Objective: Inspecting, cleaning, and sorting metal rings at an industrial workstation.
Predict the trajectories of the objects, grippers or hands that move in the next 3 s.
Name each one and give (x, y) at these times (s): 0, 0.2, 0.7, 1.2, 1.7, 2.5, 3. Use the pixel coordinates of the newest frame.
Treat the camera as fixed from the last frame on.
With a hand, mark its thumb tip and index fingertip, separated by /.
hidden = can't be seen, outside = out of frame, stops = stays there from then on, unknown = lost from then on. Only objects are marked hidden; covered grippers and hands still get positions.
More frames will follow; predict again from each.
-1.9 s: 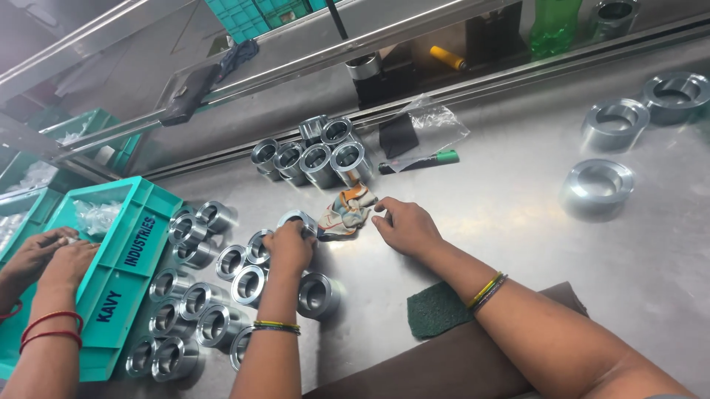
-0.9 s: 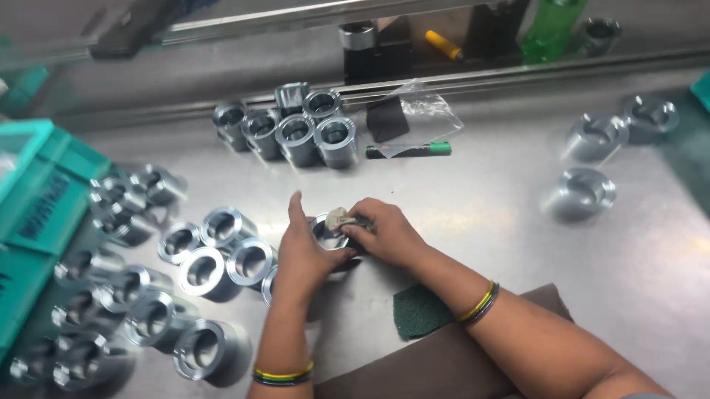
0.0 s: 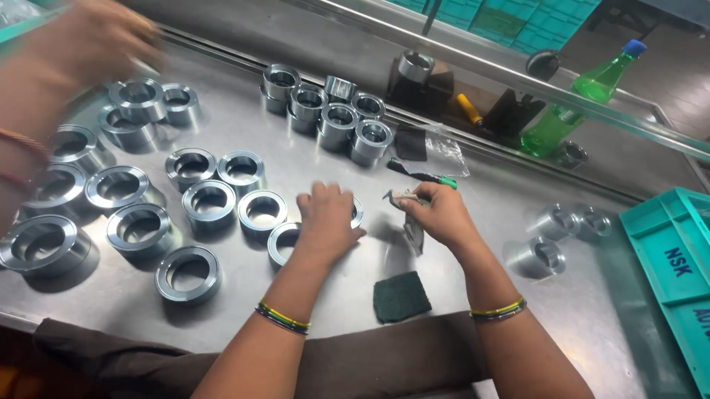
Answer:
patterned cloth rag: (410, 219) (379, 291) stops
green scouring pad: (401, 297) (401, 297) (401, 297) (401, 297) (401, 297) (401, 297) (417, 180)
shiny metal ring: (348, 213) (346, 207) (377, 205) (381, 205) (357, 198) (368, 196) (373, 209)
left hand: (361, 236)/(350, 200) (361, 225)/(352, 215) (374, 230)/(375, 205) (378, 232)/(378, 205) (363, 217)/(355, 195) (367, 214)/(364, 192) (382, 223)/(375, 216)
right hand: (397, 207)/(401, 210) (392, 222)/(384, 220) (395, 193)/(369, 204) (403, 195)/(379, 200) (381, 227)/(379, 222) (400, 298)/(397, 254) (410, 185)/(413, 175)

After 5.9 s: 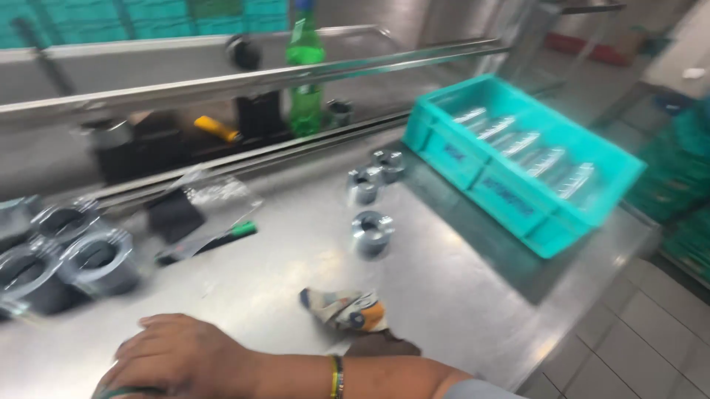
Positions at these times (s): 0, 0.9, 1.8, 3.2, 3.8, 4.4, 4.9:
green scouring pad: (131, 392) (202, 271) (196, 330) (206, 328) (203, 326) outside outside
shiny metal ring: hidden (148, 351) (168, 355) (183, 368) (36, 390) (146, 357) (139, 355)
right hand: (136, 379)/(129, 367) (200, 250)/(194, 256) (147, 313)/(171, 309) (148, 314)/(118, 308) (171, 293)/(183, 292) (150, 313)/(139, 332) (152, 326)/(138, 331)

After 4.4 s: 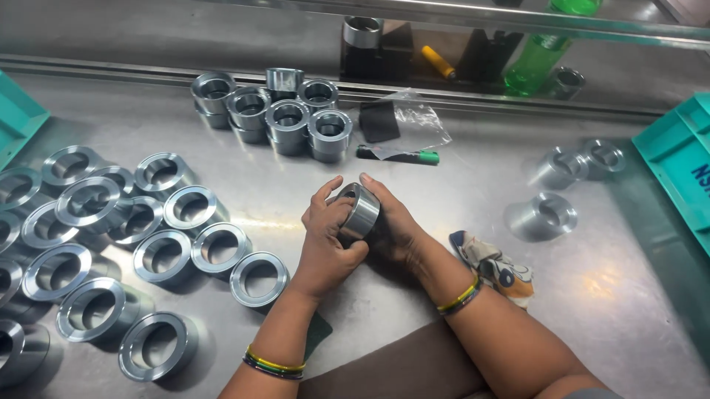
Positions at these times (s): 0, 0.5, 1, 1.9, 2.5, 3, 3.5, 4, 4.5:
shiny metal ring: (358, 211) (350, 208) (350, 207) (340, 221) (501, 170) (534, 169) stops
shiny metal ring: (221, 249) (221, 249) (221, 249) (221, 249) (291, 212) (325, 207) (333, 202) (344, 212) (342, 199)
left hand: (360, 242)/(360, 215) (355, 239)/(348, 199) (353, 234)/(348, 199) (312, 186)/(325, 215) (354, 221)/(338, 195) (347, 231)/(338, 218) (350, 224)/(337, 192) (357, 234)/(348, 195) (345, 230)/(337, 192)
right hand: (362, 183)/(341, 194) (358, 193)/(340, 193) (365, 184)/(340, 191) (336, 235)/(343, 227) (499, 193)/(501, 176) (542, 189)/(535, 165) (375, 207)/(372, 179) (357, 182)/(341, 189) (343, 195)/(334, 178)

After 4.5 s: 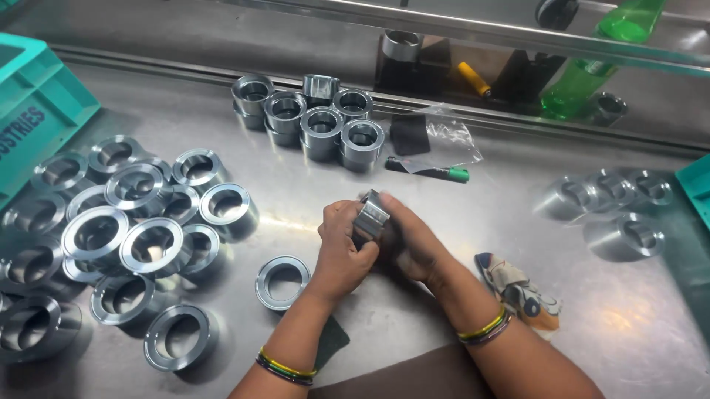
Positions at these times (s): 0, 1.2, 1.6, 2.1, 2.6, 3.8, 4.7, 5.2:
shiny metal ring: (372, 216) (325, 210) (314, 119) (318, 114) stops
shiny metal ring: (227, 207) (227, 207) (227, 207) (227, 207) (270, 204) (371, 227) (330, 220) (295, 220)
left hand: (370, 246)/(364, 207) (343, 214)/(338, 201) (320, 144)/(308, 123) (295, 158)/(283, 125) (276, 205)/(267, 210) (347, 211)/(372, 224) (284, 206)/(344, 204) (291, 195)/(316, 199)
right hand: (373, 211)/(363, 193) (375, 206)/(349, 226) (354, 226)/(352, 223) (355, 230)/(356, 222) (358, 232)/(354, 224) (386, 202)/(356, 231) (368, 219)/(349, 267) (339, 331)/(350, 303)

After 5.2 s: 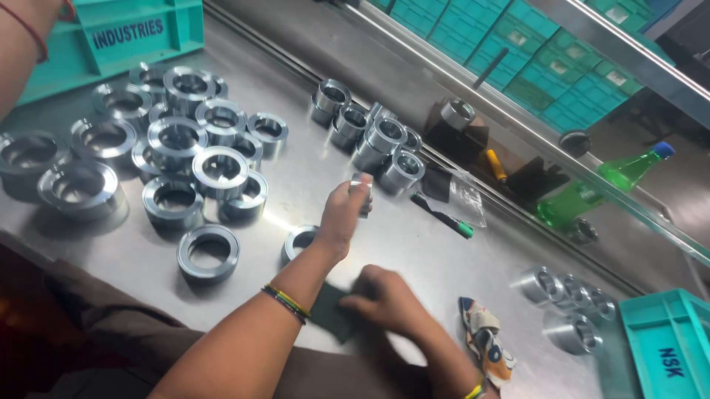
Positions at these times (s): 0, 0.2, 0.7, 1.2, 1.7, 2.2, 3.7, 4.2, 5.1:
green scouring pad: (334, 311) (413, 286) (455, 253) (421, 257) (415, 255) hidden hidden hidden (409, 335)
shiny metal ring: (361, 197) (376, 211) (404, 257) (403, 259) (406, 258) (402, 256) (413, 267) (420, 267) (434, 231)
left hand: (359, 180)/(371, 193) (393, 221)/(387, 210) (403, 276)/(409, 257) (400, 278)/(407, 254) (404, 275)/(410, 258) (403, 276)/(406, 252) (403, 285)/(414, 250) (400, 287)/(413, 249) (402, 258)/(408, 233)
right hand: (347, 305)/(363, 287) (432, 283)/(430, 264) (463, 219)/(447, 236) (418, 223)/(410, 206) (411, 220)/(398, 208) (402, 226)/(393, 213) (410, 253)/(410, 218) (413, 243)/(414, 213) (394, 245)/(410, 211)

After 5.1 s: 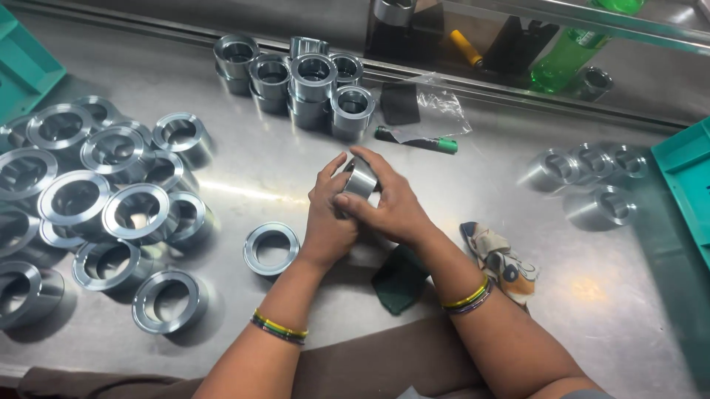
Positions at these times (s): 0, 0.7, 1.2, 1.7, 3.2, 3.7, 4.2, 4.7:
green scouring pad: (399, 279) (399, 279) (399, 279) (399, 279) (400, 232) (402, 176) hidden hidden
shiny metal ring: (358, 185) (366, 183) (369, 183) (366, 186) (324, 168) (377, 198) (363, 219) (372, 215)
left hand: (364, 207)/(360, 176) (373, 213)/(369, 176) (371, 212)/(369, 174) (372, 206)/(366, 184) (342, 185)/(324, 174) (370, 217)/(370, 195) (373, 215)/(376, 204) (378, 217)/(380, 200)
right hand: (343, 201)/(350, 152) (374, 175)/(361, 159) (388, 160)/(358, 168) (378, 174)/(364, 163) (399, 243)/(394, 229) (388, 136)/(382, 164) (355, 170)/(334, 151) (372, 178)/(350, 141)

